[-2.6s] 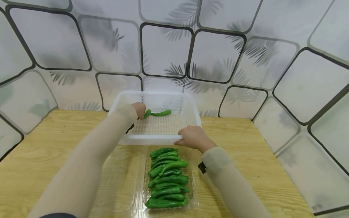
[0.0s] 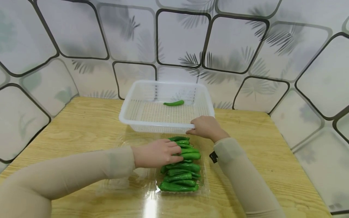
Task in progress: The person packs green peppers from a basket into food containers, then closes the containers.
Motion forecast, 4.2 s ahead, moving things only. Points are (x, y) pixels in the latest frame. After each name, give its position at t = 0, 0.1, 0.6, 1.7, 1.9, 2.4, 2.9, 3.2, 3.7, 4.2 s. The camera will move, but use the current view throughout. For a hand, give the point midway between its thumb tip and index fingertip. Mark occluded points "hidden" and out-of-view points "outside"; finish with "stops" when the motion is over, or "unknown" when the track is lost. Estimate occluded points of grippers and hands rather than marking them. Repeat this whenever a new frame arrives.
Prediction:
green pepper: (174, 104) (174, 104) (174, 104) (180, 103) (180, 103) (178, 105) (175, 102) (173, 98) (171, 92) (175, 105)
left hand: (178, 158) (178, 152) (177, 113) (175, 106) (176, 109) (174, 111) (171, 105) (169, 100) (166, 98) (168, 110)

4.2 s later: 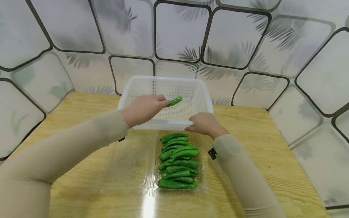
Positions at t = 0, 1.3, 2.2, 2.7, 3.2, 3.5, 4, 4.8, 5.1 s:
green pepper: (174, 102) (185, 183) (169, 199) stops
clear plastic clamshell container: (178, 162) (178, 162) (178, 162) (178, 162) (178, 162) (176, 166) (174, 173) (168, 185) (165, 185)
left hand: (166, 107) (175, 180) (164, 175) (113, 157) (100, 160) (99, 162) (94, 160) (100, 160) (114, 167)
right hand: (189, 130) (190, 130) (190, 130) (189, 123) (199, 153) (199, 155) (196, 145) (195, 155) (196, 157)

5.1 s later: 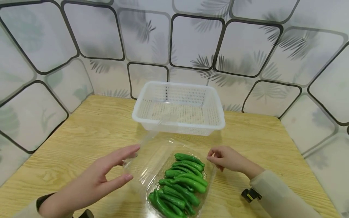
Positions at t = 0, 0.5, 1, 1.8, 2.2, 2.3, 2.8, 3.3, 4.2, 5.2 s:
clear plastic clamshell container: (179, 183) (175, 178) (175, 172) (174, 167) (173, 165) (173, 165) (173, 165) (174, 161) (177, 155) (177, 155)
left hand: (136, 162) (154, 192) (158, 193) (153, 194) (144, 173) (141, 170) (139, 180) (142, 175) (148, 171) (148, 171)
right hand: (207, 160) (205, 161) (207, 165) (207, 159) (207, 165) (207, 166) (206, 165) (207, 167) (204, 178) (205, 178)

